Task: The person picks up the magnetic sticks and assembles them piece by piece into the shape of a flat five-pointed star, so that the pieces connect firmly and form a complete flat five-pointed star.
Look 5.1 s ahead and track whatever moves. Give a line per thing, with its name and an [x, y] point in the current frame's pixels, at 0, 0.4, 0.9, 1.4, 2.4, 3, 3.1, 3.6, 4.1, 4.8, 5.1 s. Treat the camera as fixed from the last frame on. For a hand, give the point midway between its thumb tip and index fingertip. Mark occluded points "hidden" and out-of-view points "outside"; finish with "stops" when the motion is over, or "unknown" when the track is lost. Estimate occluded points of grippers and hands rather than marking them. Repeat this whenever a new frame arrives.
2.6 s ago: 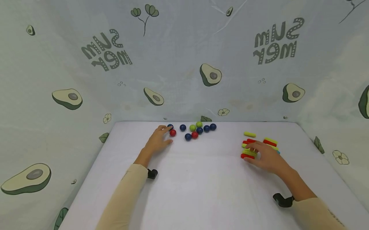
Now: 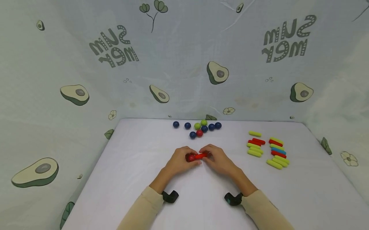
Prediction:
red magnetic ball: [190, 158] [188, 158] [187, 159] [187, 159] [186, 158] [188, 170] [188, 170] [186, 173] stops
red magnetic stick: [199, 157] [196, 156] [197, 157] [196, 157] [197, 157] [194, 162] [194, 162] [190, 167] stops
red magnetic ball: [199, 133] [199, 133] [200, 135] [208, 146] [204, 154] [199, 154] [199, 154] [196, 155] [192, 155] [195, 156] [196, 156]
yellow magnetic stick: [254, 153] [254, 153] [254, 153] [254, 153] [254, 153] [254, 153] [254, 153] [254, 153] [241, 157] [209, 160] [206, 159]
right hand: [208, 156] [210, 145] [207, 135] [215, 147] [212, 155] [225, 153] [235, 152] [261, 156] [245, 158] [214, 161] [210, 161]

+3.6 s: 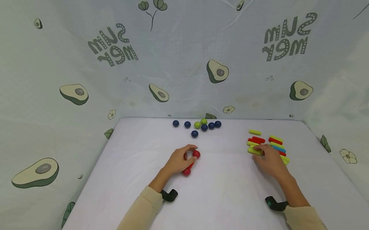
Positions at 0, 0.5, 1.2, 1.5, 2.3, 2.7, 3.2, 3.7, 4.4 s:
red magnetic ball: [186, 172] [186, 173] [187, 173] [187, 173] [195, 181] stops
red magnetic ball: [196, 154] [192, 154] [195, 155] [196, 155] [189, 158] stops
yellow magnetic stick: [254, 151] [241, 155] [210, 158] [206, 158] [198, 157] stops
dark blue magnetic ball: [194, 134] [194, 134] [194, 134] [194, 134] [194, 134] [194, 134] [195, 132] [204, 141] [208, 153]
right hand: [261, 155] [245, 157] [214, 160] [210, 160] [210, 155] [203, 140] [202, 133] [210, 142] [216, 154]

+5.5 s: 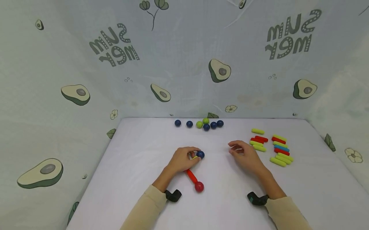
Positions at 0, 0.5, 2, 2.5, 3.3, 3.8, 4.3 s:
red magnetic ball: [199, 187] [202, 187] [202, 188] [205, 188] [208, 188] stops
red magnetic stick: [192, 177] [194, 179] [194, 179] [195, 181] [197, 184] stops
red magnetic ball: hidden [186, 170] [186, 171] [186, 173] [186, 180] stops
yellow magnetic stick: [194, 158] [192, 165] [192, 165] [192, 165] [187, 172] stops
dark blue magnetic ball: [200, 155] [199, 154] [198, 155] [196, 155] [189, 157] stops
yellow magnetic stick: [259, 148] [260, 148] [211, 156] [206, 156] [198, 155] stops
dark blue magnetic ball: [206, 127] [206, 127] [206, 127] [206, 127] [206, 127] [206, 131] [209, 142]
right hand: [237, 149] [267, 150] [217, 158] [215, 158] [214, 133] [212, 132] [215, 143]

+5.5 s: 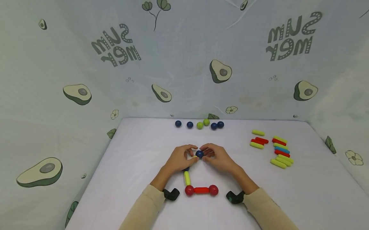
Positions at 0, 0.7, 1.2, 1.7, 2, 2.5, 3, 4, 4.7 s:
red magnetic ball: [189, 190] [192, 191] [194, 193] [194, 193] [194, 193] [194, 194] [194, 195] [196, 198] [196, 198]
yellow magnetic stick: [187, 178] [188, 180] [189, 181] [189, 182] [189, 182] [189, 181] [189, 183] [189, 187] [189, 187]
dark blue magnetic ball: [186, 168] [184, 169] [185, 170] [185, 171] [185, 171] [185, 171] [184, 173] [183, 176] [182, 176]
yellow magnetic stick: [193, 158] [190, 163] [189, 164] [190, 164] [190, 165] [190, 164] [190, 160] [186, 170] [185, 170]
dark blue magnetic ball: [199, 154] [194, 152] [195, 153] [195, 154] [195, 154] [195, 154] [192, 155] [189, 156] [188, 156]
yellow magnetic stick: [257, 145] [255, 146] [254, 150] [237, 152] [222, 154] [205, 156] [203, 157] [198, 157] [199, 157]
dark blue magnetic ball: [214, 126] [214, 126] [214, 126] [214, 126] [214, 126] [214, 126] [214, 126] [215, 127] [216, 140]
right hand: [209, 155] [256, 146] [260, 151] [242, 153] [227, 154] [211, 158] [213, 159] [221, 126] [223, 141]

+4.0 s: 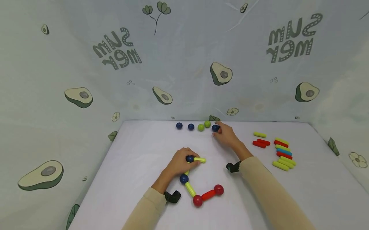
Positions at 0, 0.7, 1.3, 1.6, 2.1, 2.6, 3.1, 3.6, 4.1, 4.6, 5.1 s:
red magnetic ball: [219, 190] [218, 189] [218, 190] [218, 190] [218, 189] [220, 186] [220, 188] [217, 187] [218, 187] [219, 188] [220, 179]
red magnetic stick: [208, 195] [208, 195] [207, 195] [208, 195] [208, 195] [212, 195] [213, 197] [210, 196] [211, 196] [213, 197] [216, 190]
red magnetic ball: [198, 201] [197, 200] [197, 200] [197, 201] [197, 201] [204, 205] [205, 208] [203, 206] [204, 207] [205, 207] [212, 202]
yellow magnetic stick: [190, 189] [190, 189] [190, 189] [190, 189] [190, 189] [194, 196] [195, 199] [192, 198] [193, 199] [195, 200] [200, 197]
dark blue magnetic ball: [184, 178] [184, 178] [184, 178] [183, 178] [183, 179] [184, 187] [184, 190] [182, 190] [183, 191] [184, 191] [188, 192]
yellow magnetic stick: [187, 172] [187, 172] [187, 172] [186, 172] [185, 173] [184, 177] [184, 180] [181, 178] [182, 179] [184, 180] [183, 182]
yellow magnetic stick: [199, 160] [200, 159] [200, 160] [200, 160] [199, 159] [195, 161] [194, 162] [189, 159] [190, 160] [193, 162] [190, 162]
dark blue magnetic ball: [216, 128] [217, 142] [216, 157] [210, 160] [209, 160] [204, 160] [201, 159] [196, 156] [197, 158] [198, 158] [195, 158]
red magnetic stick: [259, 144] [259, 144] [259, 144] [259, 144] [259, 144] [259, 141] [253, 145] [224, 155] [206, 161] [208, 163] [205, 162]
right hand: [222, 128] [224, 143] [224, 159] [219, 162] [229, 157] [266, 142] [259, 147] [231, 157] [214, 164] [222, 174] [226, 181]

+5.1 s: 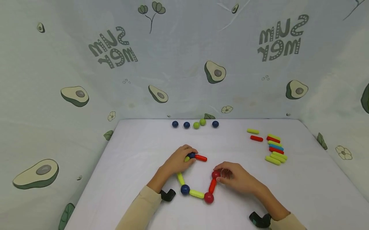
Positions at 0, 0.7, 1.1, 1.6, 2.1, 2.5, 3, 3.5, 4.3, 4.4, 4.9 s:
red magnetic ball: [216, 175] [215, 162] [213, 161] [214, 159] [213, 158] [211, 156] [208, 154] [208, 153] [203, 149] stops
red magnetic stick: [213, 186] [217, 173] [216, 173] [215, 170] [212, 168] [210, 165] [207, 164] [207, 162] [204, 158] stops
red magnetic ball: [209, 197] [218, 184] [218, 184] [217, 181] [210, 179] [209, 176] [206, 174] [207, 173] [204, 168] stops
yellow magnetic stick: [197, 194] [207, 187] [207, 185] [205, 182] [199, 177] [198, 175] [195, 173] [198, 173] [195, 168] stops
dark blue magnetic ball: [185, 189] [195, 188] [195, 187] [194, 182] [187, 175] [187, 173] [185, 173] hidden hidden hidden hidden
yellow magnetic stick: [180, 179] [186, 180] [187, 179] [188, 176] [185, 167] [184, 166] [182, 167] [179, 160] [176, 159] stops
dark blue magnetic ball: hidden [178, 175] [179, 174] [181, 164] [182, 154] [180, 154] [178, 154] [176, 154] [173, 154] stops
yellow magnetic stick: [187, 159] [188, 161] [189, 160] [188, 158] [190, 151] [187, 150] [185, 150] [184, 149] [180, 147] stops
dark blue magnetic ball: [192, 155] [192, 157] [193, 156] [195, 152] [197, 147] [195, 145] [191, 145] [191, 144] [186, 142] stops
red magnetic stick: [201, 158] [202, 159] [203, 159] [204, 156] [206, 152] [203, 151] [199, 149] [200, 149] [195, 146] stops
yellow magnetic stick: [273, 160] [273, 160] [273, 160] [273, 160] [273, 160] [273, 161] [274, 161] [258, 161] [226, 163] [222, 164] [215, 167]
left hand: [203, 157] [205, 160] [207, 159] [195, 163] [195, 155] [192, 155] [195, 154] [215, 175] [211, 171] stops
right hand: [222, 177] [222, 163] [220, 162] [221, 160] [226, 156] [258, 156] [282, 165] [265, 164] [231, 165] [228, 166] [220, 169]

